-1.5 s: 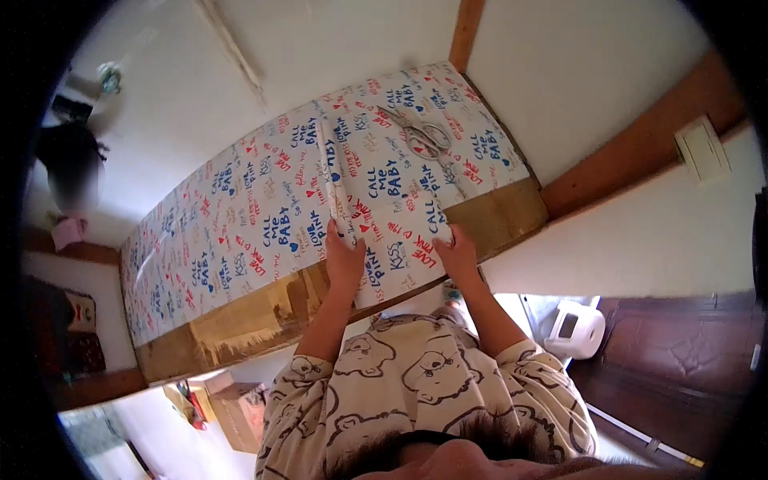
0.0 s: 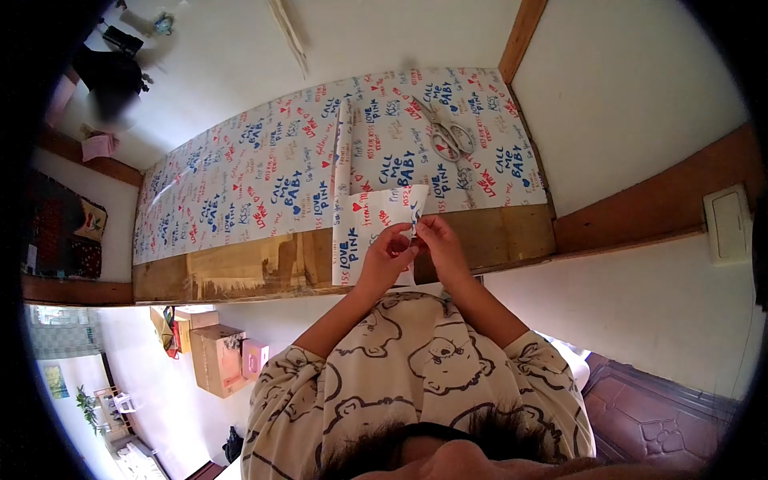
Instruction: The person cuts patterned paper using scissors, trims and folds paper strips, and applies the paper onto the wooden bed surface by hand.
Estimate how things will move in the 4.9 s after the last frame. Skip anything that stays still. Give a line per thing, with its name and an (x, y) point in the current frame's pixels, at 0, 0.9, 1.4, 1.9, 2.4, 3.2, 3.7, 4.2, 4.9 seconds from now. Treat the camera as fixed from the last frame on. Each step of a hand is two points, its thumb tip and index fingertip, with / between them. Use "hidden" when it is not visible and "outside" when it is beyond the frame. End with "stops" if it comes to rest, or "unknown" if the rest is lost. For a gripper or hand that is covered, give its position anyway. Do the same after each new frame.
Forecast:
roll of patterned paper: (360, 214) (343, 217) (337, 215) (346, 213) (354, 210) (395, 205) (389, 207) (404, 212) (396, 202)
slim pale utility knife: (466, 186) (466, 186) (466, 186) (466, 186) (466, 186) (466, 186) (466, 186) (466, 186) (481, 119)
left hand: (414, 247)/(410, 224) (380, 216)/(375, 212) (346, 218)/(347, 221) (342, 204)/(346, 209) (328, 191)/(336, 198) (378, 172)/(386, 177) (373, 171)/(381, 178) (366, 181)/(374, 178) (367, 185)/(375, 183)
right hand: (419, 220)/(417, 221) (383, 215)/(379, 214) (357, 220)/(358, 223) (381, 213)/(377, 215) (410, 209)/(405, 214) (446, 225)/(437, 220) (436, 249)/(440, 223) (475, 202)/(486, 191) (457, 130)/(469, 114)

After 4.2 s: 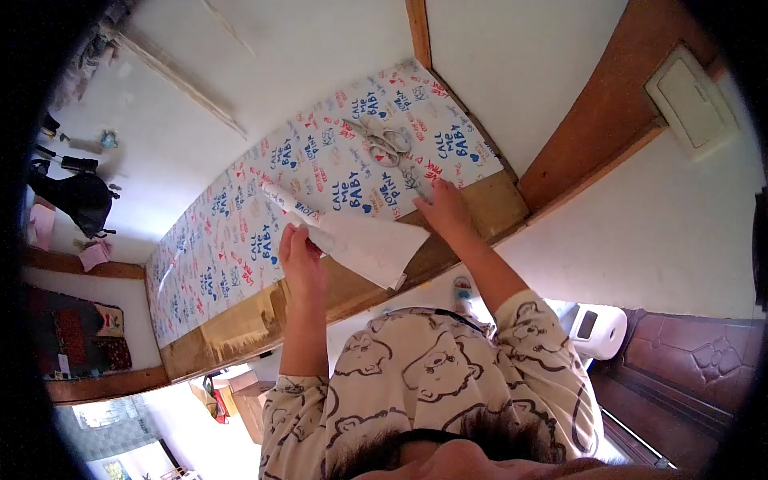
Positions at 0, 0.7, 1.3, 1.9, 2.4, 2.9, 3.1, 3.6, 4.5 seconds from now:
roll of patterned paper: (342, 235) (333, 229) (350, 221) (352, 235) (414, 215) (448, 210) (448, 209) (427, 182) (436, 181)
gray-handled scissors: (377, 139) (365, 141) (366, 126) stops
slim pale utility knife: (412, 181) (407, 115) stops
left hand: (298, 221)/(304, 216) (302, 224)/(309, 219) (316, 200)/(322, 201) (321, 191)/(320, 194) (446, 161)/(442, 163) (492, 154)/(484, 154) (490, 154)/(482, 155) (484, 152)/(476, 150) (497, 152)/(489, 150)
right hand: (423, 197)/(432, 182) (387, 134)/(394, 115) (414, 250)/(403, 222) (393, 265)/(394, 235) (433, 252)/(424, 252) (468, 230)/(454, 235) (464, 231)/(454, 230) (465, 210)/(452, 214) (475, 220)/(463, 218)

